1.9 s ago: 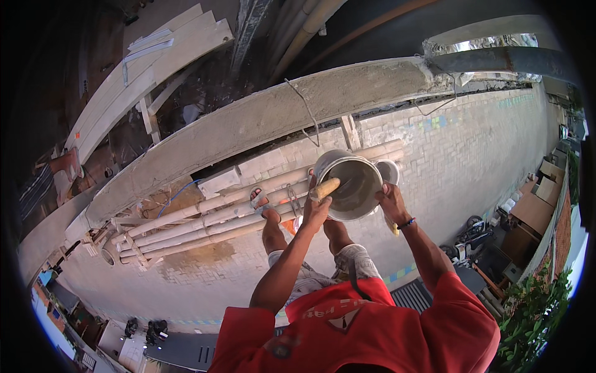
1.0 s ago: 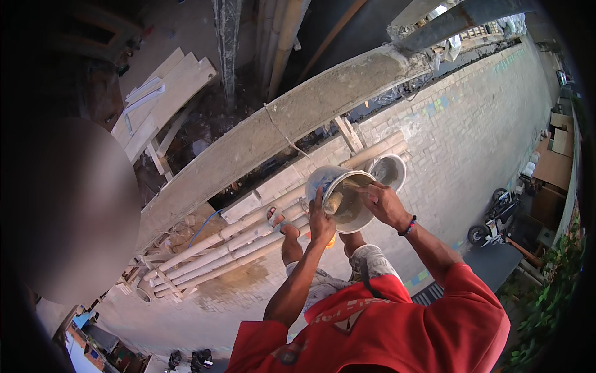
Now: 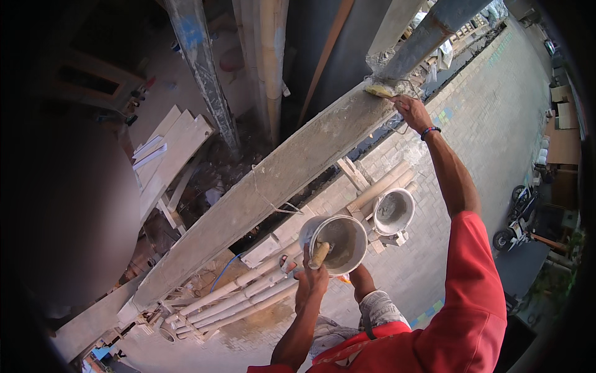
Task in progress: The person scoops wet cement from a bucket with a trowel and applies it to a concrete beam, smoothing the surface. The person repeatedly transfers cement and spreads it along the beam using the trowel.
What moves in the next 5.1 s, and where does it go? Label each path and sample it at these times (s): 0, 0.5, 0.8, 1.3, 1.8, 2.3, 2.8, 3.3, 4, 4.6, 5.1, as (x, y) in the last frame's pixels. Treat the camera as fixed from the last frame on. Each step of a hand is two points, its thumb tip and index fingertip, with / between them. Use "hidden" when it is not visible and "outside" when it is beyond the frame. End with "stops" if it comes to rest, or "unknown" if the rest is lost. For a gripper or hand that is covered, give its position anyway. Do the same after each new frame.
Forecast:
white paint bucket with blue label: (335, 244) (332, 250) (322, 253) (323, 258) (324, 257) (320, 262) (322, 264) (327, 260) (328, 260) (325, 265) (313, 277)
flat wooden paintbrush: (383, 92) (398, 95) (430, 93) (412, 84) (387, 105) (377, 89) (439, 83) (432, 77) (437, 91) (340, 190) (341, 151)
steel trowel with wooden handle: (322, 253) (318, 259) (309, 263) (310, 265) (310, 263) (308, 269) (309, 269) (312, 268) (315, 264) (312, 270) (300, 282)
left hand: (320, 264)/(305, 246) (315, 273)/(302, 253) (308, 277)/(295, 261) (306, 280)/(303, 273) (309, 276)/(302, 266) (312, 285)/(308, 281) (314, 287)/(306, 274) (312, 281)/(312, 283) (316, 284)/(301, 267) (317, 293)/(300, 277) (306, 301)/(289, 288)
right hand: (398, 106)/(393, 101) (402, 111)/(399, 106) (440, 108)/(438, 102) (427, 76)/(424, 75) (401, 128)/(397, 120) (382, 113)/(381, 107) (453, 93)/(451, 89) (441, 74)/(440, 72) (448, 95)/(447, 93) (365, 201)/(359, 198) (367, 159)/(360, 158)

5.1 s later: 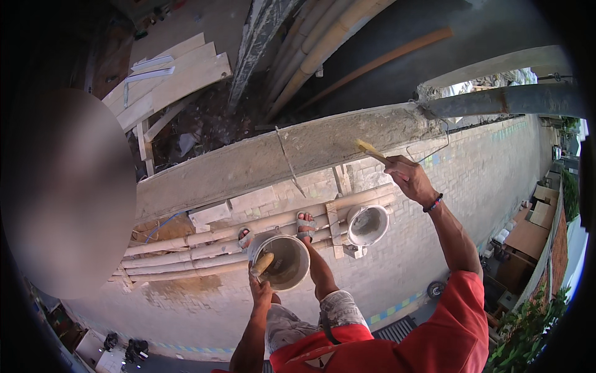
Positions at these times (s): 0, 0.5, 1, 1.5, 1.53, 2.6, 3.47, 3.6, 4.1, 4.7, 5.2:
white paint bucket with blue label: (280, 260) (287, 255) (329, 235) (315, 236) (317, 237) (299, 245) (302, 247) (299, 246) (290, 253) (280, 256) (282, 252)
flat wooden paintbrush: (375, 154) (385, 162) (343, 229) (428, 132) (435, 129) (468, 152) (394, 151) (403, 140) (424, 129) (385, 146) (364, 121)
steel trowel with wooden handle: (265, 261) (272, 256) (318, 235) (304, 234) (306, 234) (287, 242) (289, 243) (287, 243) (277, 252) (265, 255) (269, 251)
left hand: (265, 283)/(252, 264) (272, 279)/(260, 256) (311, 259)/(299, 232) (298, 259)/(286, 233) (298, 261)/(286, 233) (282, 264)/(271, 243) (285, 265)/(273, 242) (282, 266)/(271, 242) (274, 274)/(260, 254) (266, 278)/(251, 257) (269, 274)/(252, 254)
right hand: (395, 171)/(391, 168) (403, 182)/(401, 179) (343, 237)/(341, 230) (435, 150)/(433, 143) (433, 149)/(431, 144) (479, 159)/(479, 155) (420, 155)/(418, 152) (419, 137)/(418, 134) (428, 130)/(428, 130) (406, 142)/(404, 141) (384, 118)/(383, 116)

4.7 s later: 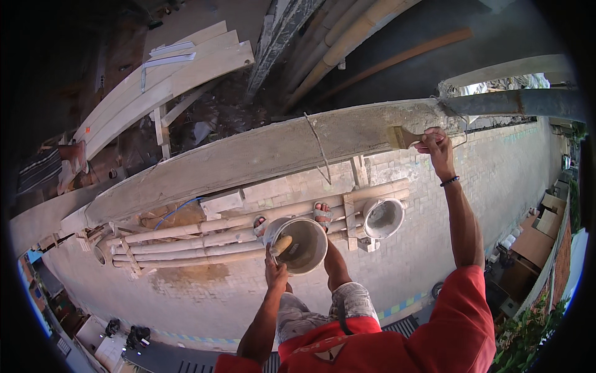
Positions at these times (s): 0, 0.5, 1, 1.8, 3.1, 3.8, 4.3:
white paint bucket with blue label: (297, 244) (299, 241) (284, 244) (253, 236) (217, 248) (212, 244) (212, 244)
flat wooden paintbrush: (407, 138) (388, 113) (396, 185) (264, 233) (228, 250) hidden hidden
steel trowel with wooden handle: (283, 243) (287, 239) (275, 241) (243, 241) (214, 259) (207, 256) (207, 256)
left hand: (283, 266)/(268, 245) (286, 263)/(270, 242) (282, 260)/(264, 240) (262, 259)/(247, 250) (225, 262)/(222, 260) (218, 251)/(219, 252) (220, 243)/(222, 242)
right hand: (427, 136)/(424, 134) (407, 111)/(406, 109) (415, 180)/(414, 181) (302, 243)/(310, 243) (290, 206)/(292, 208) (293, 211)/(284, 211) (298, 204)/(287, 206)

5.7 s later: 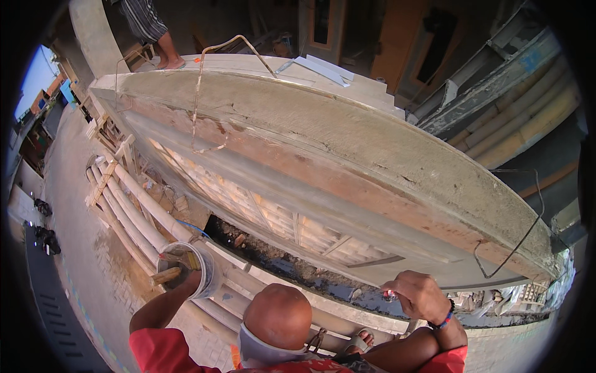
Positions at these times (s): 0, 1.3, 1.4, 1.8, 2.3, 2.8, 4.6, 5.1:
white paint bucket with blue label: (187, 269) (187, 269) (187, 269) hidden hidden hidden (193, 272) (308, 287)
steel trowel with wooden handle: (169, 275) (169, 275) hidden hidden hidden hidden (178, 270) (266, 300)
small wooden plastering float: (191, 261) (184, 251) (209, 248) (355, 282) (403, 309) (401, 332) (414, 162) (414, 162)
left hand: (202, 280)/(199, 279) (173, 243)/(180, 241) (206, 241)/(214, 240) (347, 288)/(358, 277) (397, 324)/(400, 323) (366, 297)/(372, 289) (194, 295)/(192, 286) (292, 274)/(299, 248)
right hand: (401, 295)/(386, 288) (379, 286)/(374, 278) (368, 287)/(364, 281) (373, 279)/(363, 273) (406, 313)/(402, 309) (403, 334)/(412, 327) (328, 256)/(317, 230) (318, 268)/(299, 250)

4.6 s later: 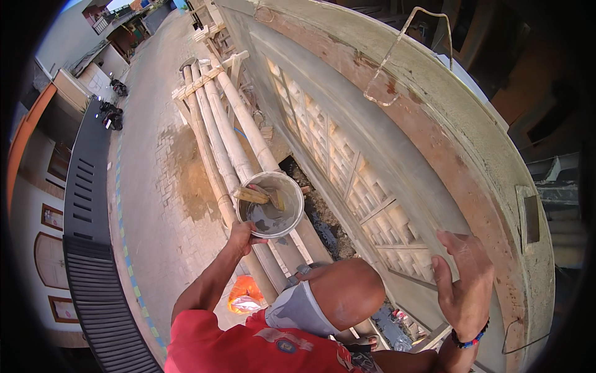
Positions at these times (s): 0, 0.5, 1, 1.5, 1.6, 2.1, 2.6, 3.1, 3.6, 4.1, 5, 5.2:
white paint bucket with blue label: (270, 205) (375, 276) (416, 341) (427, 371) (428, 370) (420, 372) (423, 372) (421, 370) (419, 371) outside outside outside
flat wooden paintbrush: (276, 199) hidden hidden hidden outside outside (424, 366) (423, 363) (426, 365) outside outside outside
steel trowel with wooden handle: (254, 196) (329, 264) (419, 333) outside outside outside outside outside outside outside outside outside
left hand: (255, 226)/(257, 216) (367, 256)/(383, 234) (406, 325)/(421, 308) (420, 354)/(421, 349) (421, 353)/(422, 348) (411, 355)/(410, 350) (413, 357)/(413, 353) (411, 355)/(411, 351) (413, 354)/(432, 338) (421, 359)/(450, 349) (436, 364)/(455, 362) (441, 366)/(456, 359)
right hand: (438, 264)/(445, 235) (398, 264)/(393, 239) (420, 346)/(430, 339) outside outside outside outside outside outside outside outside outside

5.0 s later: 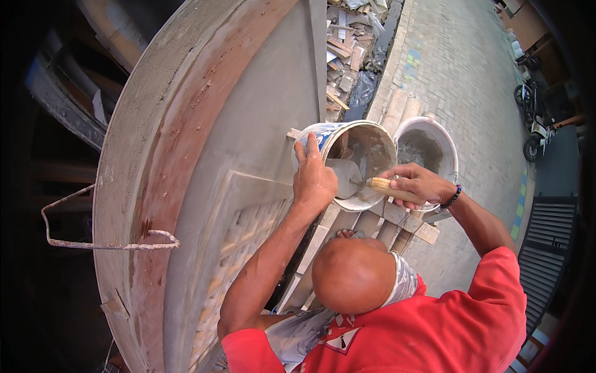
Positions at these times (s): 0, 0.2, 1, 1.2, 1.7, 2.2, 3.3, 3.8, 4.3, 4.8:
white paint bucket with blue label: (348, 164) (353, 153) (298, 196) (281, 221) (253, 279) (245, 352) hidden hidden hidden hidden
flat wooden paintbrush: (346, 145) (340, 131) (291, 186) (275, 211) (243, 278) (244, 354) hidden hidden hidden hidden
steel trowel with wooden handle: (365, 183) (383, 175) (441, 162) (433, 163) hidden hidden (435, 160) (433, 162) (447, 158) (431, 179)
pale cement bucket with wire handle: (424, 159) (424, 159) (424, 159) (424, 159) (424, 159) (424, 159) (424, 159) (424, 159) (420, 159) (410, 171)
left hand: (316, 169)/(305, 133) (316, 161)/(304, 130) (268, 220)/(262, 187) (257, 244)/(249, 215) (241, 297)/(230, 277) (264, 365)/(261, 359) (219, 351)/(222, 349) (199, 321)/(182, 303) (403, 159)/(383, 132) (389, 176)/(391, 148)
right hand: (391, 185)/(381, 184) (421, 180)/(408, 179) (452, 181)/(451, 169) (449, 178)/(446, 168) (435, 153)/(438, 147) (404, 145)/(403, 137) (446, 171)/(444, 168) (442, 176)/(447, 178) (453, 185)/(457, 182) (427, 185)/(429, 185)

